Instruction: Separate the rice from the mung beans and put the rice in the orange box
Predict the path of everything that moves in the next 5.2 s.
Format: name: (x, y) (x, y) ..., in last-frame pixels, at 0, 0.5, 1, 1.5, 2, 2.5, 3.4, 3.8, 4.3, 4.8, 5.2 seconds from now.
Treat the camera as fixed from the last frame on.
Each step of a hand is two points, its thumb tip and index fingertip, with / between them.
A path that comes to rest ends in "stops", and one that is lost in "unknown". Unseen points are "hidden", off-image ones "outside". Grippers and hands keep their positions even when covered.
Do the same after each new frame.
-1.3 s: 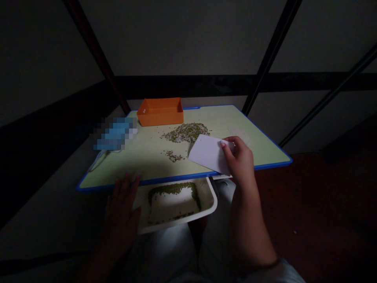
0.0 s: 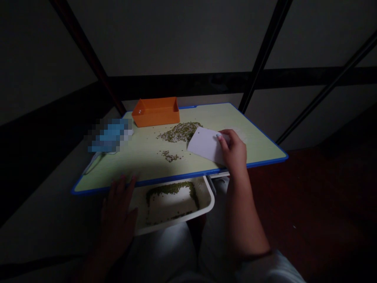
white plastic scraper card: (207, 145) (204, 151) (197, 160) (204, 151) (205, 150) (204, 150) (198, 153) (191, 157) (184, 160) (192, 154) (197, 152)
right hand: (219, 138)/(218, 136) (215, 141)/(212, 139) (208, 147)/(204, 144) (219, 141)/(216, 139) (219, 142)/(215, 140) (218, 142)/(215, 141) (211, 144)/(209, 143) (203, 146)/(201, 145) (197, 149)/(194, 148) (207, 145)/(205, 144) (211, 144)/(209, 143)

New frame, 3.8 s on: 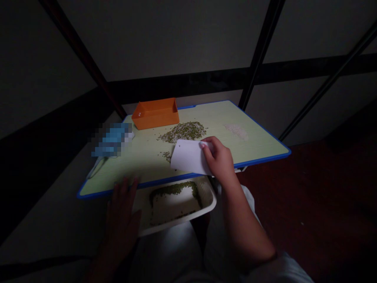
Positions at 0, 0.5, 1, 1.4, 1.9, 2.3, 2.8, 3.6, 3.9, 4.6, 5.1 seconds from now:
white plastic scraper card: (191, 156) (184, 161) (192, 154) (197, 152) (195, 151) (194, 153) (192, 153) (191, 154) stops
right hand: (203, 146)/(201, 145) (197, 148)/(194, 147) (207, 144)/(205, 143) (211, 143)/(209, 142) (211, 142)/(209, 141) (208, 143)/(206, 142) (206, 144)/(204, 142) (205, 145)/(202, 143) stops

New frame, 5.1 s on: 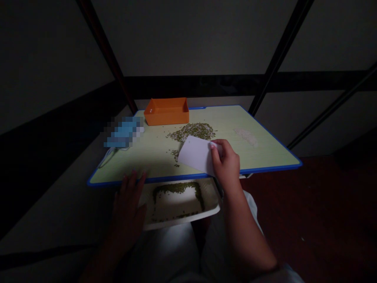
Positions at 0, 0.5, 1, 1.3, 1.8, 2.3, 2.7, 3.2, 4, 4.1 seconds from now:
white plastic scraper card: (198, 154) (195, 153) (187, 156) (186, 160) (213, 148) (218, 151) (210, 154) (216, 152) (216, 150) (222, 149)
right hand: (213, 146)/(211, 144) (209, 145)/(207, 143) (198, 147)/(198, 142) (195, 149)/(194, 146) (228, 140)/(227, 140) (237, 144)/(236, 144) (228, 145)/(226, 146) (232, 144)/(232, 145) (235, 143)/(234, 145) (240, 143)/(240, 145)

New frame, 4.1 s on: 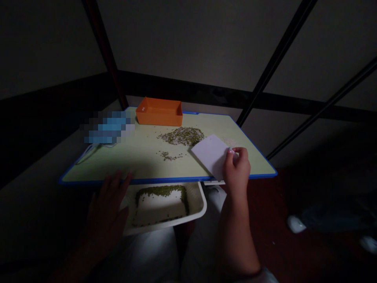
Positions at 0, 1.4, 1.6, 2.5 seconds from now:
right hand: (229, 151)/(229, 153) (229, 151)/(229, 151) (224, 151)/(223, 151) (225, 150)/(221, 150)

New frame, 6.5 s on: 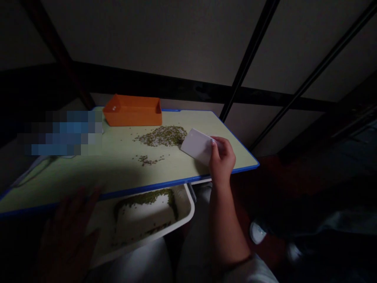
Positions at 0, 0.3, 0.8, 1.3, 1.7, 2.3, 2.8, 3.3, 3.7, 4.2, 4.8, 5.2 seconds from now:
white plastic scraper card: (200, 147) (189, 149) (186, 152) (185, 153) (184, 152) (180, 153) (179, 153) (185, 154) (185, 154) (184, 152) (186, 153) (182, 153)
right hand: (215, 143)/(211, 141) (203, 142)/(200, 139) (200, 142)/(196, 140) (199, 143)/(195, 141) (199, 143)/(195, 140) (195, 143)/(191, 141) (194, 143)/(189, 141) (200, 143)/(196, 141) (201, 144)/(197, 142) (201, 143)/(197, 140) (202, 144)/(197, 142) (197, 144)/(193, 141)

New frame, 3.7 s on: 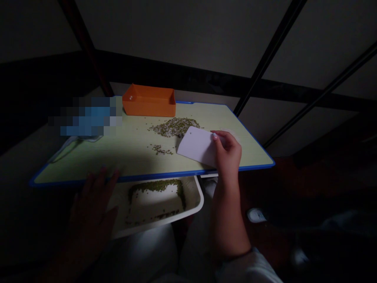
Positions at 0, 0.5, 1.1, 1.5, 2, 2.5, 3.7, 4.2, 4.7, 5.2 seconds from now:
white plastic scraper card: (198, 145) (198, 143) (199, 144) (195, 144) (191, 143) (191, 145) (183, 151) (175, 154) (172, 156) (186, 147)
right hand: (215, 137)/(211, 134) (216, 136)/(211, 132) (216, 136)/(211, 134) (211, 136)/(207, 133) (206, 135)/(202, 133) (207, 135)/(204, 134) (197, 139)/(193, 137) (189, 141)/(184, 139) (187, 142)/(182, 140) (203, 137)/(199, 134)

